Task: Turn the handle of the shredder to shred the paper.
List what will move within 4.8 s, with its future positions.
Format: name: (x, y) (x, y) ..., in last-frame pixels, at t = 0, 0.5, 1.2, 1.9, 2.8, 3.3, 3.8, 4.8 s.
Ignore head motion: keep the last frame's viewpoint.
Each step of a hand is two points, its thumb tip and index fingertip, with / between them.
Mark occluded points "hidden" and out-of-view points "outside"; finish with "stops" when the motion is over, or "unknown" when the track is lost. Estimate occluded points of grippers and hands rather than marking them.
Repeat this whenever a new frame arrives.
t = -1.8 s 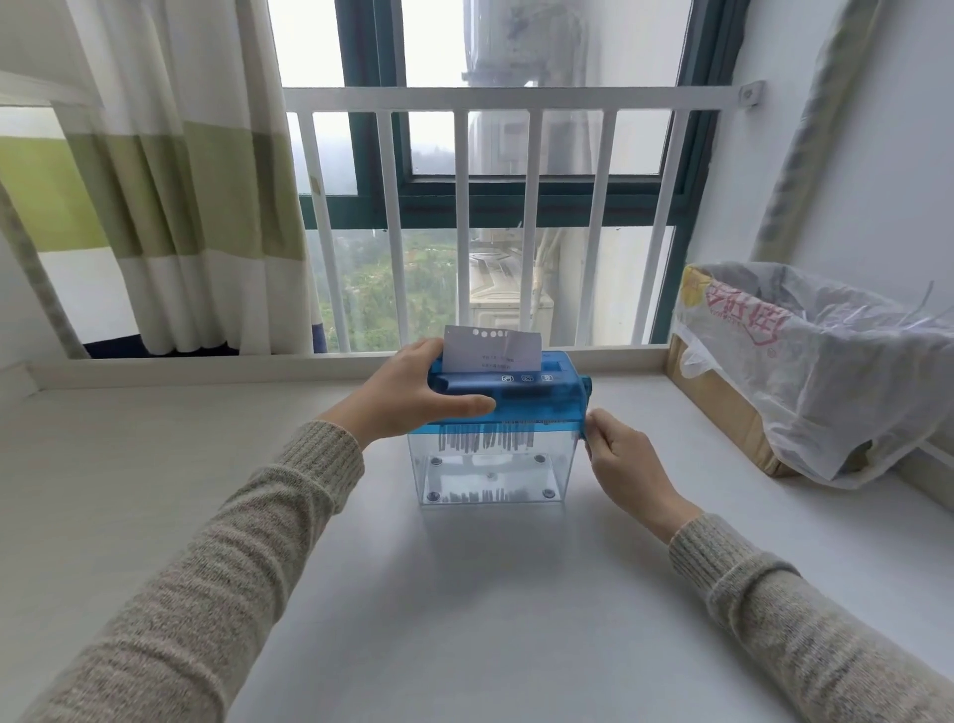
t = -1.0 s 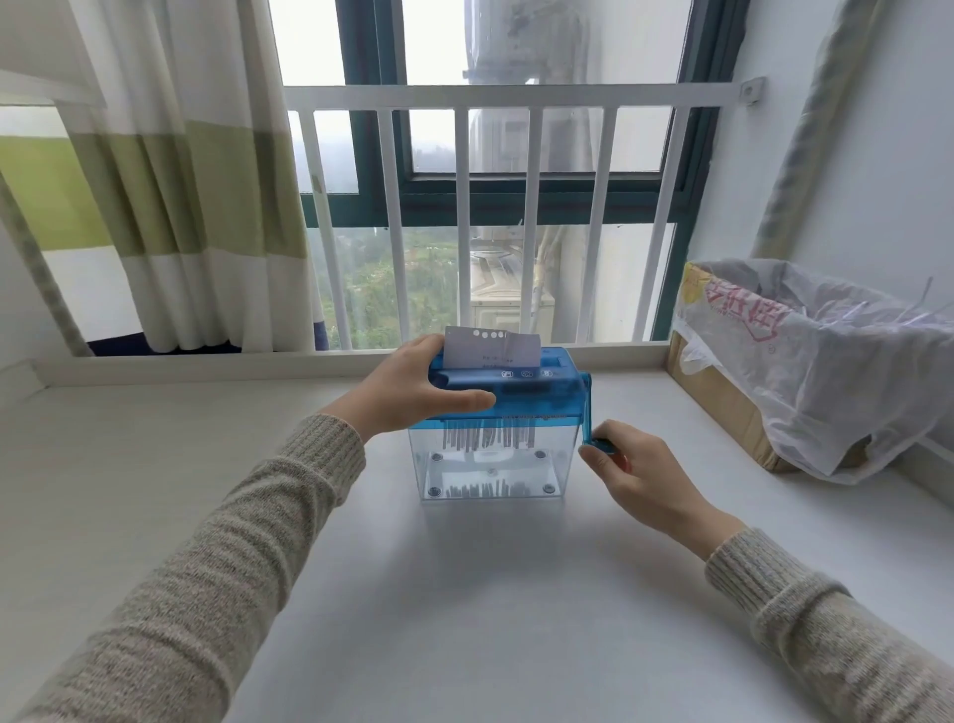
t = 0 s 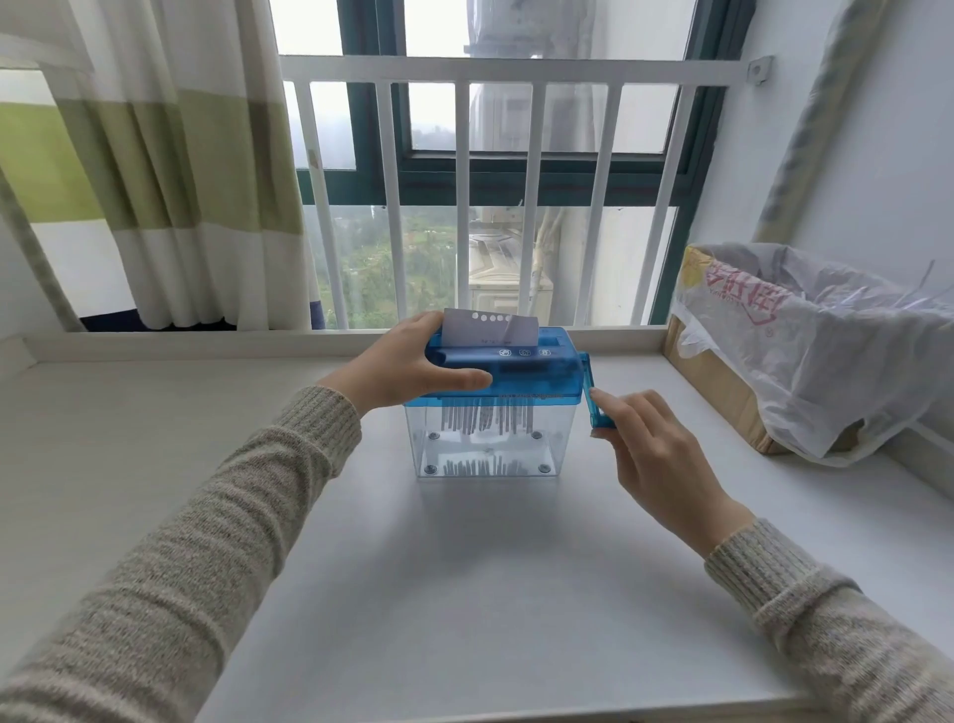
blue shredder crank handle: (596, 410) (601, 393) (599, 362) (596, 345) (595, 328) (590, 316) (589, 309) (581, 314)
white sheet of paper: (490, 329) (490, 332) (489, 334) (490, 336) (489, 336) (489, 339) (489, 341) (487, 428)
right hand: (603, 430)/(597, 393) (611, 408)/(598, 381) (616, 363)/(603, 359) (616, 328)/(601, 342) (605, 301)/(598, 329) (595, 282)/(591, 319) (586, 276)/(582, 311) (573, 293)/(577, 322)

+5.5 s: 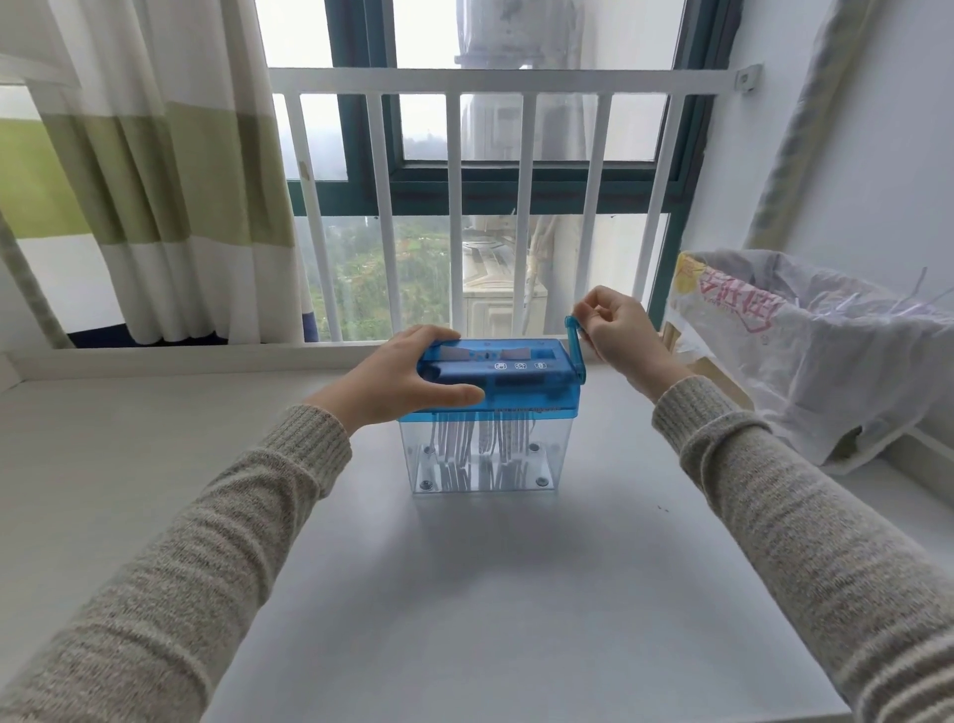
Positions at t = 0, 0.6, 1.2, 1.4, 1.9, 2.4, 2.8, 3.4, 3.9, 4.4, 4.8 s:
blue shredder crank handle: (572, 329) (571, 351) (579, 370) (580, 372) (581, 380) (579, 409) (577, 420) (586, 429) (597, 423) (602, 395) (601, 369)
right hand: (575, 306)/(575, 320) (571, 325)/(574, 345) (572, 359)/(571, 375) (578, 381)/(568, 393) (578, 385)/(570, 396) (582, 427)/(574, 426) (586, 436)/(580, 438) (584, 447)/(586, 447) (601, 439)/(598, 430) (613, 399)/(609, 392) (617, 369)/(613, 366)

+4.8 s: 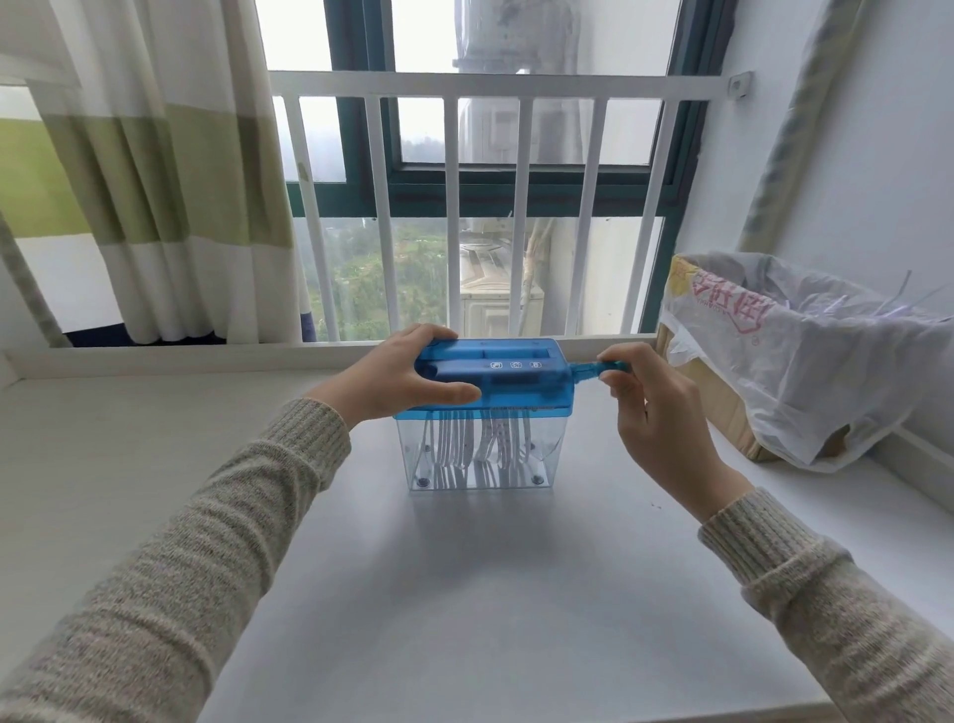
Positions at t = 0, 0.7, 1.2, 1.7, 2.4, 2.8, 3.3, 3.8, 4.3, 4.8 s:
blue shredder crank handle: (595, 368) (589, 342) (583, 325) (578, 320) (567, 329) (565, 339) (573, 368) (576, 378) (573, 402) (574, 417)
right hand: (610, 368)/(607, 365) (612, 333)/(604, 330) (602, 311)/(593, 318) (595, 298)/(584, 310) (585, 315)/(566, 315) (570, 318)/(563, 344) (565, 350)/(561, 386) (575, 382)/(565, 413) (576, 388)/(565, 428) (580, 398)/(569, 439)

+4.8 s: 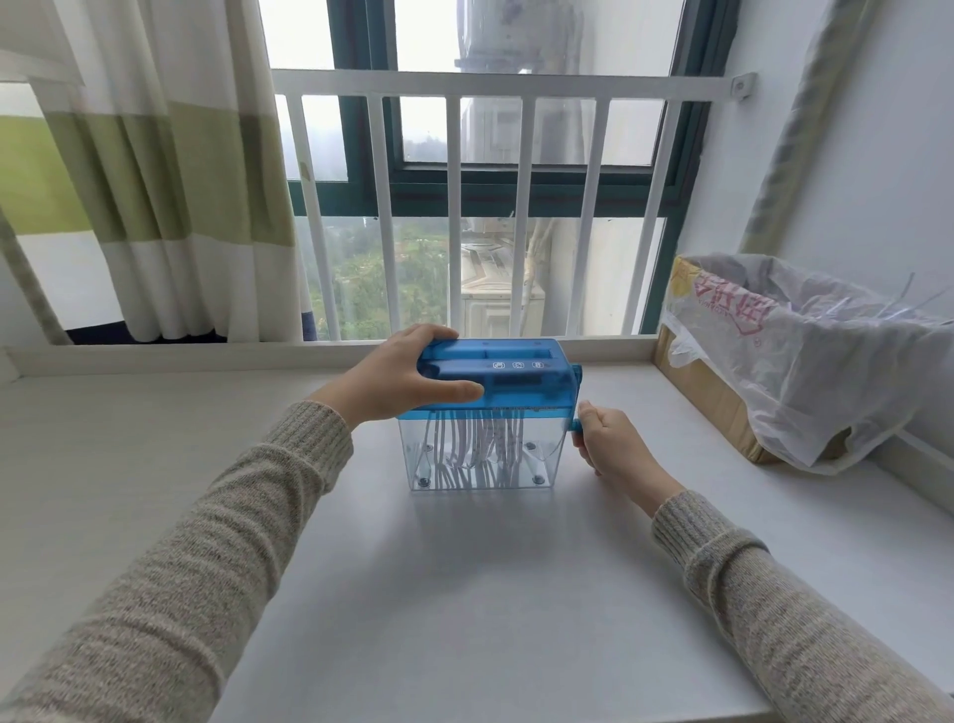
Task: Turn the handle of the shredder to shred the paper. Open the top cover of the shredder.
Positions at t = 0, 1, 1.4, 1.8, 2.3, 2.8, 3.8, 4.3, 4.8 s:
left hand: (478, 388)/(460, 339) (477, 388)/(461, 338) (476, 389)/(460, 330) (459, 364)/(452, 325) (423, 340)/(427, 324) (406, 340)/(408, 318) (427, 438)/(383, 354) (422, 464)/(383, 388) (433, 465)/(400, 393)
right hand: (581, 399)/(570, 440) (583, 400)/(570, 439) (587, 394)/(575, 413) (592, 365)/(574, 368) (590, 344)/(583, 338) (585, 342)/(582, 327) (511, 388)/(526, 309) (450, 408)/(458, 318) (446, 417)/(456, 344)

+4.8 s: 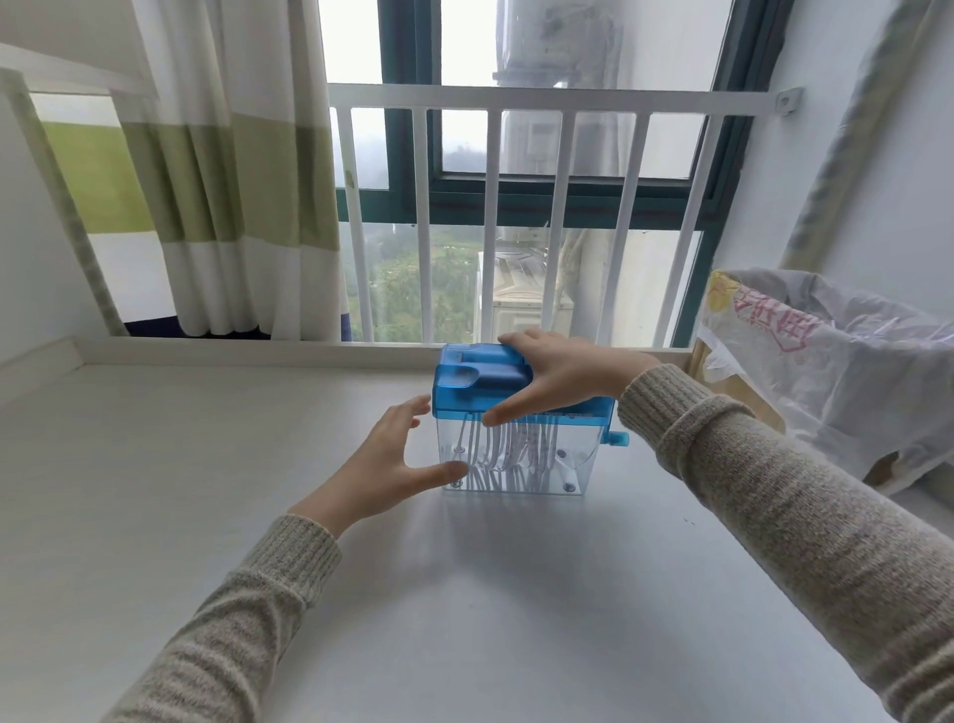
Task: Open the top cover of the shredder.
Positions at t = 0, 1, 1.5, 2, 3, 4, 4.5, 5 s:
blue shredder top cover: (522, 383) (522, 382) (523, 382) (523, 382) (522, 361) (537, 353) (541, 352) (532, 354)
blue shredder crank handle: (610, 435) (610, 435) (610, 435) (611, 434) (611, 418) (635, 408) (642, 413) (634, 439)
left hand: (468, 466)/(436, 394) (495, 440)/(470, 380) (494, 432)/(478, 384) (493, 433)/(475, 383) (493, 436)/(467, 390) (495, 434)/(465, 380) (463, 438)/(429, 370) (392, 390)/(389, 345)
right hand: (484, 419)/(493, 349) (482, 418)/(492, 351) (485, 422)/(486, 349) (486, 417)/(487, 359) (483, 393)/(486, 330) (496, 387)/(501, 327) (498, 383)/(507, 331) (491, 377)/(501, 348)

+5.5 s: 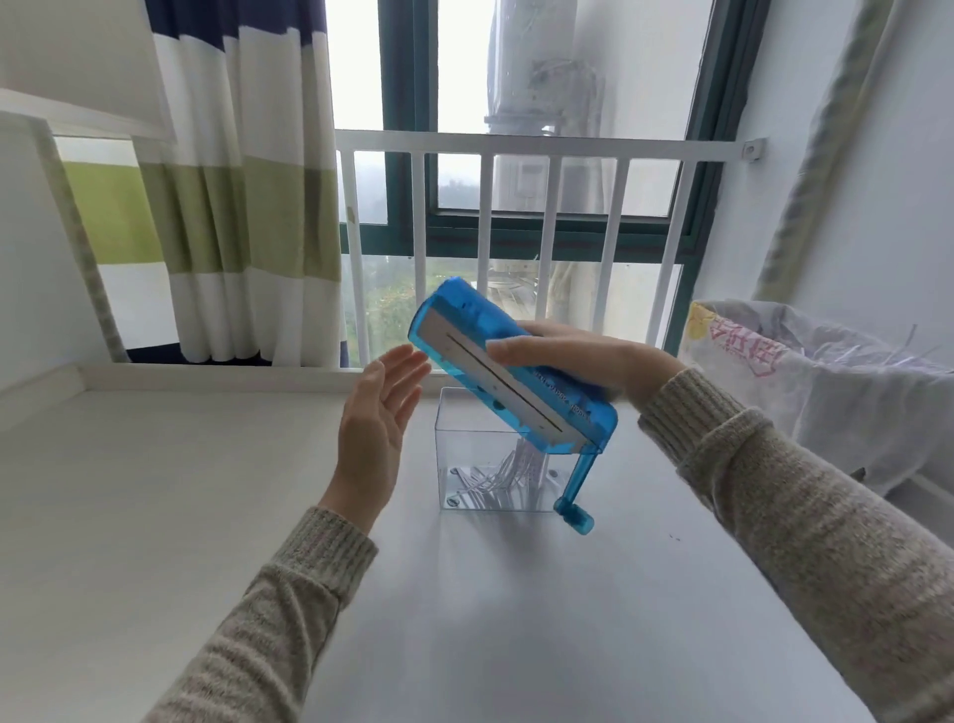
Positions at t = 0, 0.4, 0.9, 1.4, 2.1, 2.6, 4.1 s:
blue shredder top cover: (511, 367) (505, 365) (498, 366) (443, 364) (343, 379) (298, 417) (304, 474)
blue shredder crank handle: (568, 502) (530, 513) (484, 493) (408, 462) (310, 474) (282, 497) (288, 531)
left hand: (381, 362)/(417, 350) (411, 361)/(453, 343) (409, 368)/(457, 335) (339, 357)/(407, 337) (225, 360)/(309, 340) (198, 382)/(277, 369) (239, 430)/(296, 438)
right hand: (485, 356)/(473, 366) (520, 317)/(481, 354) (539, 310)/(471, 344) (504, 300)/(445, 323) (408, 351)/(410, 312) (366, 395)/(357, 361) (355, 463)/(344, 441)

